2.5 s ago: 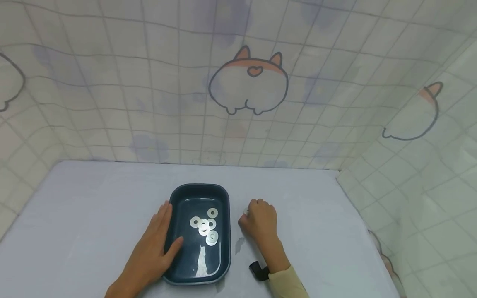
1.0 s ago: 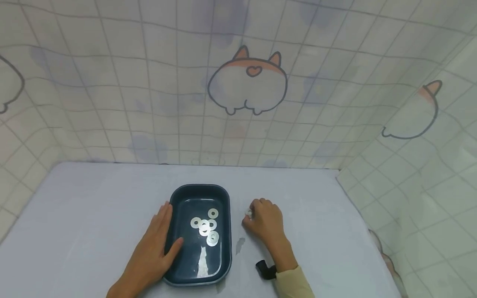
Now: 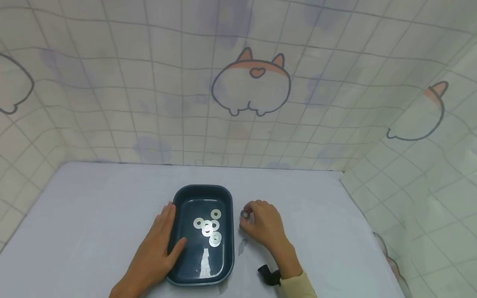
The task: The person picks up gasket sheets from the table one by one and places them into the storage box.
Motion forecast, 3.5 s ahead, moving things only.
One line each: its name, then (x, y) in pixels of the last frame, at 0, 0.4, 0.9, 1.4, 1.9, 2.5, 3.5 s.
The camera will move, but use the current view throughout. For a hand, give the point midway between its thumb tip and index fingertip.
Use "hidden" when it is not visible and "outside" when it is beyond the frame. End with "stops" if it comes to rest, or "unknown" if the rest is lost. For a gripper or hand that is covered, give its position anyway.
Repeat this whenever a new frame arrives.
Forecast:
silver metal ring gasket: (245, 215) (243, 216) (239, 217) (235, 217) (227, 220) (213, 225) (202, 241)
right hand: (243, 212) (242, 214) (237, 215) (233, 215) (225, 217) (213, 223) (210, 222)

